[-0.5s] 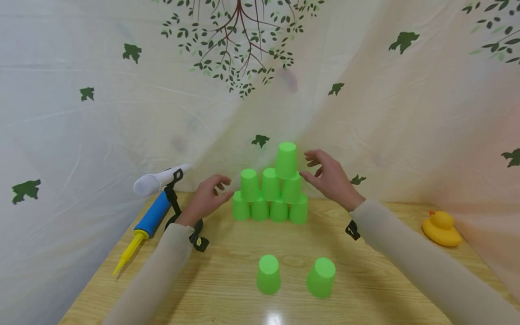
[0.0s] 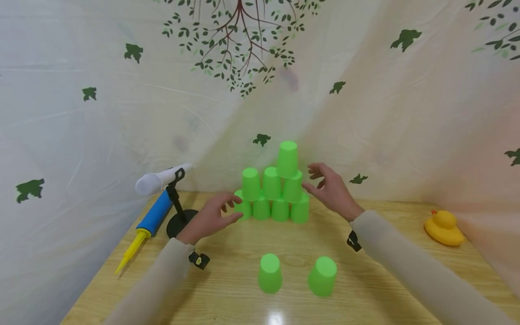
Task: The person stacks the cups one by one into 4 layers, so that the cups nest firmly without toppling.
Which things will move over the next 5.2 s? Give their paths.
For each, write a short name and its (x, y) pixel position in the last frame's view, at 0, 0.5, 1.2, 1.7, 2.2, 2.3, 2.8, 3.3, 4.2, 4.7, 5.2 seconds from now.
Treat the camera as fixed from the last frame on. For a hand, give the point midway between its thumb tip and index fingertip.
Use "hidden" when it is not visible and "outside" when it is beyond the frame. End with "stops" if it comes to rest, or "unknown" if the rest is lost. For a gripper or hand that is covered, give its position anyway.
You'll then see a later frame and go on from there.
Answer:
green plastic cup: (270, 273) (270, 273) (270, 273) (270, 273) (271, 274) (271, 273) (264, 245) (248, 181) (257, 160) (260, 159) (261, 158)
left hand: (243, 209) (263, 241) (271, 262) (272, 262) (272, 265) (272, 265) (263, 236) (245, 172) (257, 149) (261, 146) (262, 145)
right hand: (306, 176) (303, 183) (300, 183) (299, 182) (299, 182) (299, 182) (302, 183) stops

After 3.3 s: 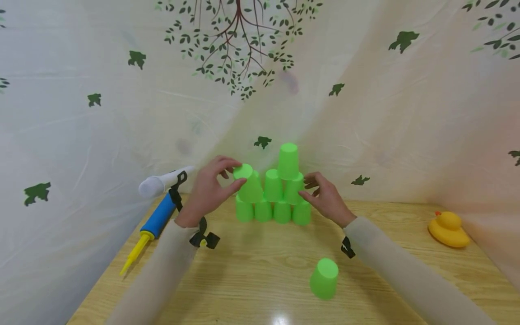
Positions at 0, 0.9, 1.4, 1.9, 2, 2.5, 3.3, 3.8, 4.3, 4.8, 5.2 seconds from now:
green plastic cup: (249, 183) (257, 162) (261, 161) stops
green plastic cup: (324, 278) (324, 278) (324, 278) (324, 278) (324, 278) (324, 278) (324, 278) (324, 278) (323, 279) (303, 256) (291, 239)
left hand: (245, 174) (257, 151) (261, 148) (262, 147) (262, 145) (260, 167) (329, 263) (334, 272) (329, 273) (307, 247) (289, 230)

